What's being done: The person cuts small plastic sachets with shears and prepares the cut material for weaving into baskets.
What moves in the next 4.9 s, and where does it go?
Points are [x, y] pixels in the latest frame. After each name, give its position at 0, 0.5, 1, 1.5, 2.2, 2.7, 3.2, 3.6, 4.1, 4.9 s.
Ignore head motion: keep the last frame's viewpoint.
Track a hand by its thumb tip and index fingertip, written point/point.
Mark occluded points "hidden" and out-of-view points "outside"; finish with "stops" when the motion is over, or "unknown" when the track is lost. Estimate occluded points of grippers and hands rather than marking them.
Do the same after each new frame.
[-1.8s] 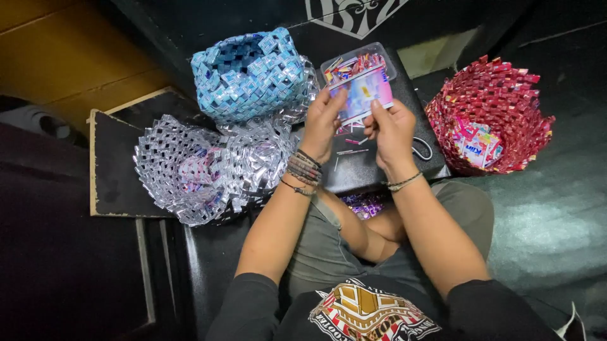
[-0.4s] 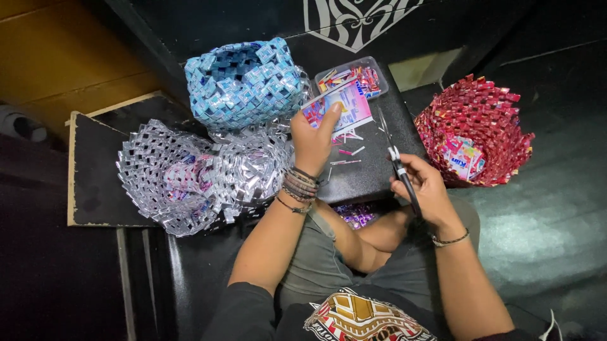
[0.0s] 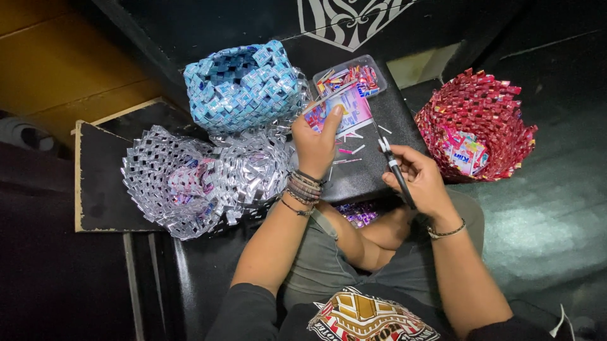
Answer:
pink Klin plastic sachet: [340, 111] [343, 112] [346, 112] [348, 113] [351, 117] [347, 114] [349, 116] [365, 150] [381, 134] [370, 127]
black and white shears: [391, 159] [393, 158] [396, 158] [396, 156] [397, 155] [399, 152] [399, 149] [417, 120] [439, 130] [442, 117]
left hand: [341, 108]/[336, 120] [345, 108]/[340, 122] [348, 109]/[344, 121] [349, 111]/[346, 121] [353, 116]/[351, 120] [347, 113]/[345, 117] [349, 116]/[346, 114] [372, 140]/[371, 145] [375, 131]/[371, 125] [364, 125]/[361, 121]
right hand: [384, 177]/[387, 150] [384, 175]/[389, 150] [386, 174]/[389, 151] [386, 173]/[389, 150] [386, 171]/[389, 148] [390, 168]/[393, 149] [389, 162]/[392, 143] [404, 136]/[404, 120] [396, 141]/[425, 126] [412, 128]/[432, 115]

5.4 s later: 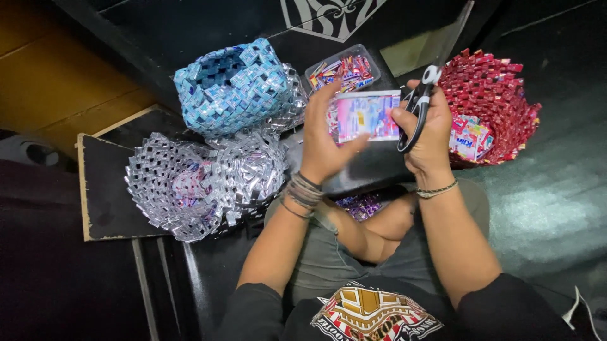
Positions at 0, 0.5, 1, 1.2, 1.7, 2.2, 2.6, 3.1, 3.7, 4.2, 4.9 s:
pink Klin plastic sachet: [367, 116] [337, 110] [331, 107] [333, 108] [335, 110] [338, 112] [338, 112] [323, 102] [352, 137] [363, 107] [319, 108]
black and white shears: [427, 86] [390, 129] [386, 155] [389, 154] [389, 153] [389, 153] [389, 153] [390, 150] [418, 113] [426, 117] [370, 138]
left hand: [372, 132]/[343, 85] [344, 114]/[338, 118] [339, 108]/[331, 115] [341, 109]/[332, 118] [343, 109]/[333, 120] [347, 111]/[339, 121] [347, 112]/[338, 124] [326, 111]/[319, 109] [361, 127]/[364, 122] [360, 117]/[356, 113] [316, 115]/[316, 115]
right hand: [392, 109]/[413, 84] [380, 146]/[381, 121] [379, 172]/[378, 149] [381, 169]/[378, 148] [382, 170]/[379, 149] [381, 170]/[378, 148] [381, 170]/[379, 148] [383, 166]/[383, 147] [386, 134]/[401, 111] [393, 124]/[415, 113] [378, 157]/[386, 132]

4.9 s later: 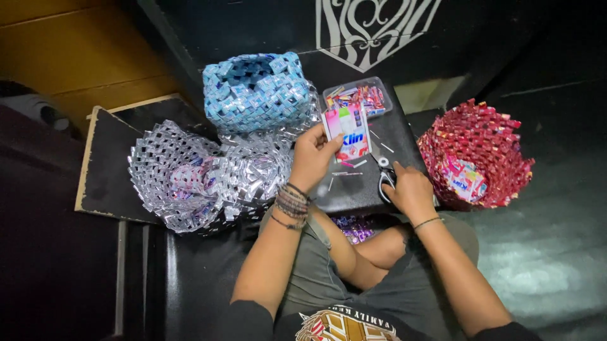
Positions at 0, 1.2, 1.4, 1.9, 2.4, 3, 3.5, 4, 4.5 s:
pink Klin plastic sachet: [347, 132] [354, 159] stops
black and white shears: [384, 169] [378, 187] stops
left hand: [344, 137]/[342, 137] [333, 152]/[342, 145] [328, 141]/[346, 138] [351, 155]/[350, 155] [346, 152]/[345, 152] [350, 159]/[348, 150] [343, 149]/[346, 156] [348, 151]/[348, 153] [345, 146]/[348, 157]
right hand: [387, 188]/[398, 165] [365, 154]/[358, 148] [367, 156]/[358, 155] [385, 150]/[364, 140] [361, 149]/[365, 157] [363, 145]/[360, 153] [360, 149]/[358, 155] [362, 150]/[361, 152] [365, 145]/[365, 152]

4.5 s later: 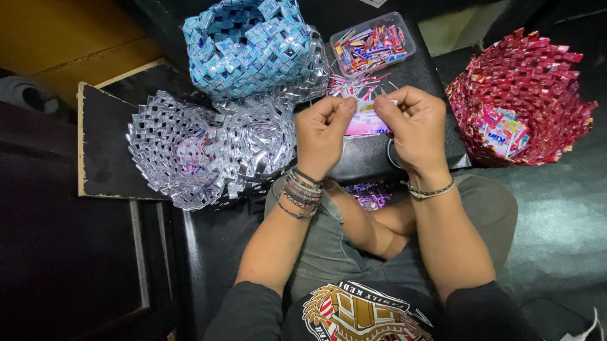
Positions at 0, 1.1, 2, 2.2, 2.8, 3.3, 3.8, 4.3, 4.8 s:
left hand: [352, 100]/[355, 114] [353, 100]/[358, 111] [363, 104]/[360, 101] [354, 101]/[355, 104] [361, 95]/[359, 109] [352, 101]/[351, 125] [354, 102]/[361, 114] [341, 97]/[351, 119] [343, 98]/[351, 117]
right hand: [377, 97]/[378, 106] [385, 99]/[381, 105] [390, 88]/[374, 106] [380, 92]/[373, 106] [388, 96]/[385, 107] [437, 89]/[392, 101] [380, 102]/[379, 113] [379, 100]/[366, 118] [367, 132]/[364, 97]

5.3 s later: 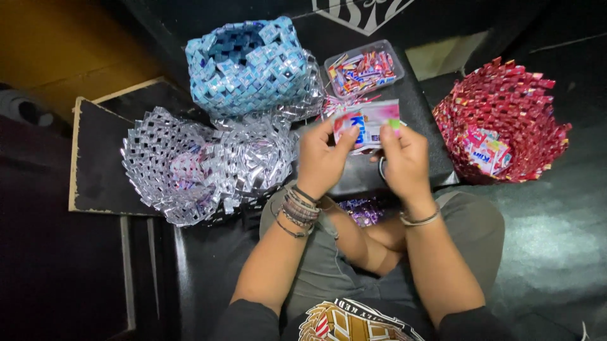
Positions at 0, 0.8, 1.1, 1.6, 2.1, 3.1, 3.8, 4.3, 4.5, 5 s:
pink Klin plastic sachet: [367, 126] [348, 121] [349, 123] [345, 119] [348, 116] [349, 117] [352, 118] [357, 120] stops
black and white shears: [384, 166] [391, 152] [393, 148] [412, 186] [385, 178] [385, 171] [386, 171] [386, 170] [386, 169] [382, 166]
left hand: [357, 128]/[354, 134] [335, 125]/[333, 129] [333, 126]/[335, 136] [336, 129]/[331, 135] [342, 123]/[338, 130] [342, 127]/[339, 130] [345, 129]/[341, 133] [351, 133]/[346, 132] [341, 119]/[339, 121] [337, 118]/[338, 122]
right hand: [385, 126]/[372, 145] [397, 176]/[406, 154] [405, 176]/[409, 148] [408, 203]/[412, 176] [382, 203]/[382, 171] [382, 195]/[383, 167] [382, 193]/[383, 166] [383, 191]/[384, 164] [381, 190]/[382, 164] [378, 187]/[379, 164]

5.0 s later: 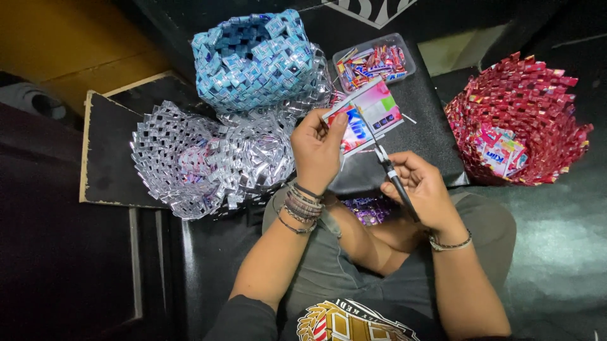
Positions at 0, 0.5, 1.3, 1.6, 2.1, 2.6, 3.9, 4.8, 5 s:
pink Klin plastic sachet: [363, 117] [365, 121] [360, 123] [331, 118] [340, 119] [343, 123] [324, 122] [327, 129] [330, 129]
black and white shears: [387, 165] [385, 166] [383, 164] [395, 160] [388, 160] [346, 178] stops
left hand: [343, 115]/[343, 118] [346, 118]/[347, 122] [345, 120]/[345, 124] [322, 106]/[324, 112] [335, 109]/[336, 125] [342, 112]/[339, 133] [309, 125]/[316, 138] [318, 130]/[320, 145] [317, 129]/[322, 142]
right hand: [383, 186]/[384, 163] [382, 184]/[384, 161] [381, 182]/[384, 160] [392, 176]/[407, 152] [395, 180]/[403, 156] [366, 144]/[360, 132] [339, 116]/[347, 113] [336, 145]/[334, 146] [326, 144]/[324, 156]

